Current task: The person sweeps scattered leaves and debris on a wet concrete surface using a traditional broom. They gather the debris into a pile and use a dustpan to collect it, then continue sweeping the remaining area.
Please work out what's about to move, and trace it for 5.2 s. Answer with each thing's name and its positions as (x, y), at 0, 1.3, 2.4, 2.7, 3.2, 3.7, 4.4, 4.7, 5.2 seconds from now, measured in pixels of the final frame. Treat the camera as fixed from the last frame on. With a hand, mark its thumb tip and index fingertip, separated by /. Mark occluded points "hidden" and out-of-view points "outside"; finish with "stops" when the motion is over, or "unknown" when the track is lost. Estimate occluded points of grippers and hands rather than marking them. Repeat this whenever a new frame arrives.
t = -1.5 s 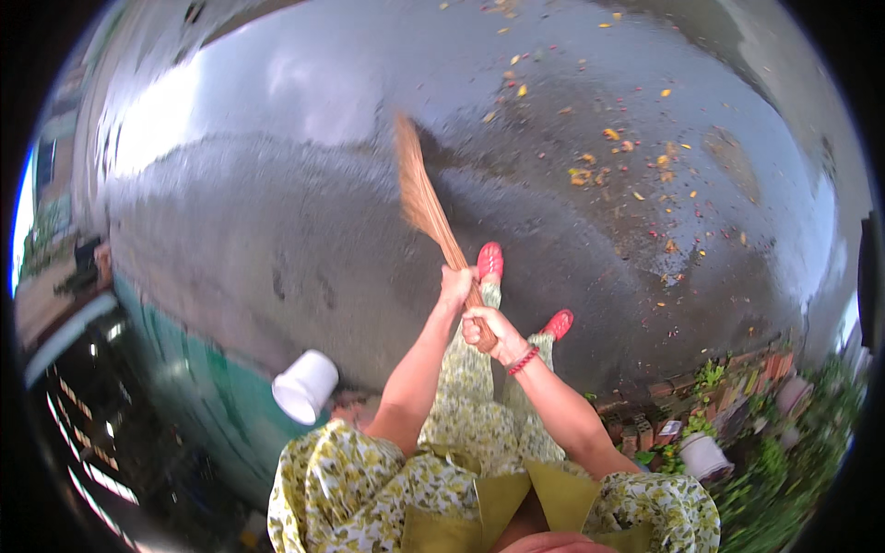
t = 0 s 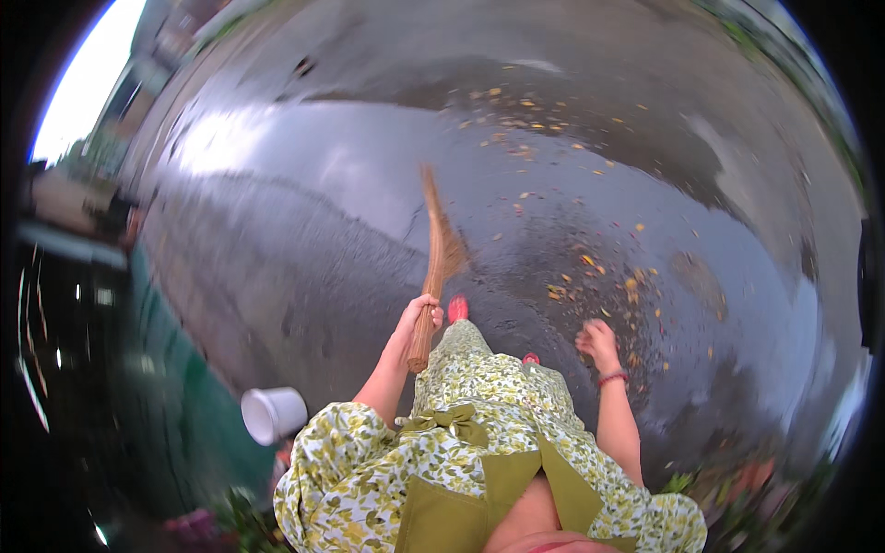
straw broom: (437, 265) (413, 181) (506, 124) (401, 110) (489, 115) (418, 100) (464, 81) (409, 83) (519, 96)
yellow leaves and debris: (597, 256) (597, 256) (597, 256) (597, 256) (559, 149) (573, 158) (573, 158) (573, 158) (596, 168)
left hand: (435, 300)/(434, 303) (403, 235)/(401, 223) (488, 146)/(489, 147) (414, 141)/(408, 142) (476, 133)/(472, 138) (417, 119)/(417, 122) (427, 99)/(431, 102) (416, 96)/(417, 98) (481, 102)/(483, 110)
right hand: (587, 327)/(586, 328) (573, 272)/(573, 274) (487, 149)/(488, 155) (396, 133)/(399, 139) (476, 134)/(476, 138) (409, 118)/(411, 121) (431, 105)/(436, 107) (400, 101)/(405, 107) (489, 109)/(491, 112)

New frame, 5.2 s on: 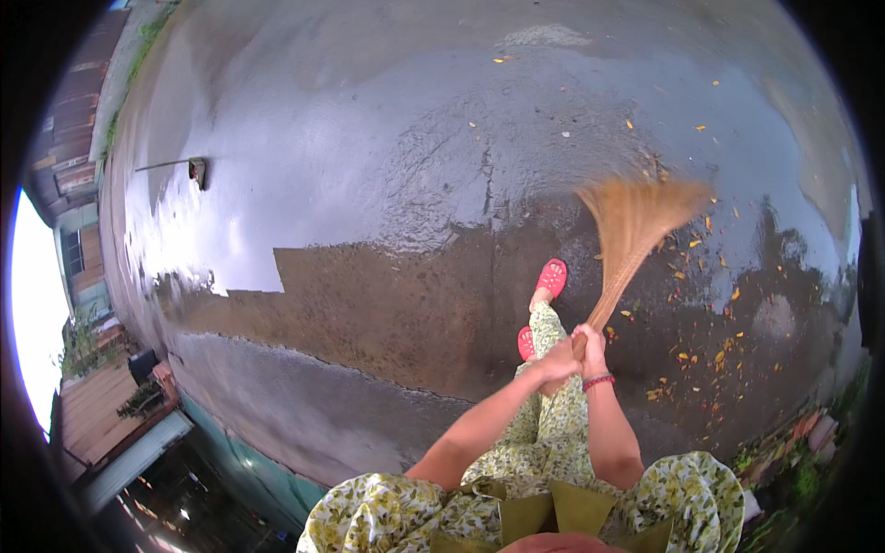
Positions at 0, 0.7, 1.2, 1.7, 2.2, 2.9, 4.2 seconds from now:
straw broom: (619, 270) (550, 216) (543, 168) (592, 142) (475, 51) (675, 140) (679, 52)
yellow leaves and debris: (698, 270) (686, 245) (686, 245) (686, 245) (686, 245) (706, 278) (690, 250)
left hand: (578, 367)/(571, 343) (554, 323)/(548, 320) (509, 322)/(505, 298) (562, 224)/(552, 217) (437, 156)/(444, 153) (589, 147)/(589, 148) (673, 100)/(665, 103)
right hand: (577, 327)/(579, 325) (538, 281)/(537, 284) (492, 265)/(500, 261) (564, 182)/(563, 186) (427, 119)/(437, 119) (610, 141)/(610, 142) (658, 71)/(660, 85)

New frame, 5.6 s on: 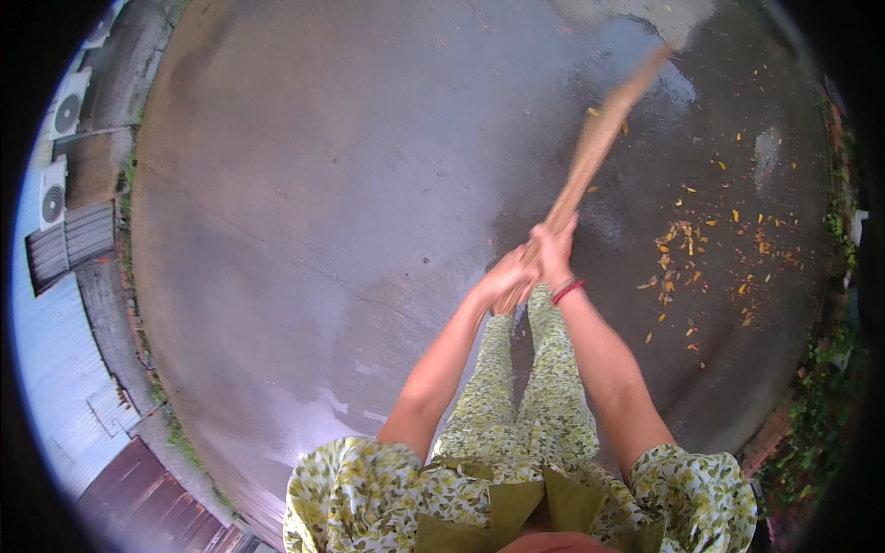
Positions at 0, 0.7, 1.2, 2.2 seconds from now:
straw broom: (581, 173) (652, 178) (524, 65) outside
left hand: (538, 277)/(539, 260) (654, 270)/(650, 268) (557, 173)/(554, 175) (497, 54)/(494, 57)
right hand: (538, 230)/(569, 211) (640, 236)/(641, 231) (523, 135)/(522, 124) (469, 34)/(472, 38)

